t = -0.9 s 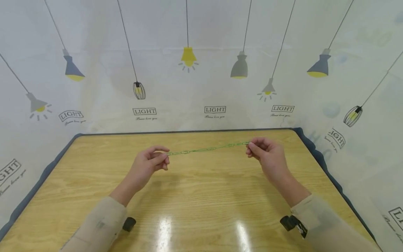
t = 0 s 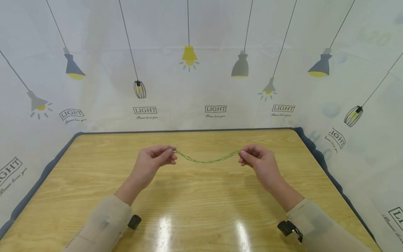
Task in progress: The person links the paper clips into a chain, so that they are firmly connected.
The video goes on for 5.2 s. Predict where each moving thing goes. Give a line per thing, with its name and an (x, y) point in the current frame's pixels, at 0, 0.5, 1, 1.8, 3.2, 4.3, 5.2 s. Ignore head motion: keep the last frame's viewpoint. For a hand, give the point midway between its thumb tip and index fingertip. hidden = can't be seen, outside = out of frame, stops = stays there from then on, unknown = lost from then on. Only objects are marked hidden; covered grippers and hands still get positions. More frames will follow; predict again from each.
green paper clip chain: (207, 162) (204, 171) (207, 174) (206, 174) (208, 172) (206, 172) (214, 172)
left hand: (177, 150) (194, 155) (205, 156) (206, 158) (208, 159) (206, 153) (206, 167)
right hand: (239, 151) (227, 151) (215, 153) (213, 154) (214, 155) (212, 163) (219, 167)

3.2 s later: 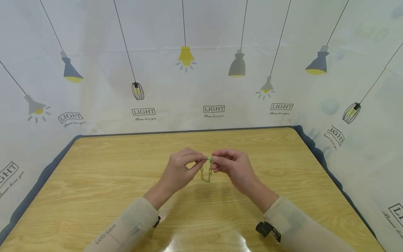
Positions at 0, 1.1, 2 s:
left hand: (207, 159) (204, 153) (205, 167)
right hand: (213, 154) (210, 163) (217, 166)

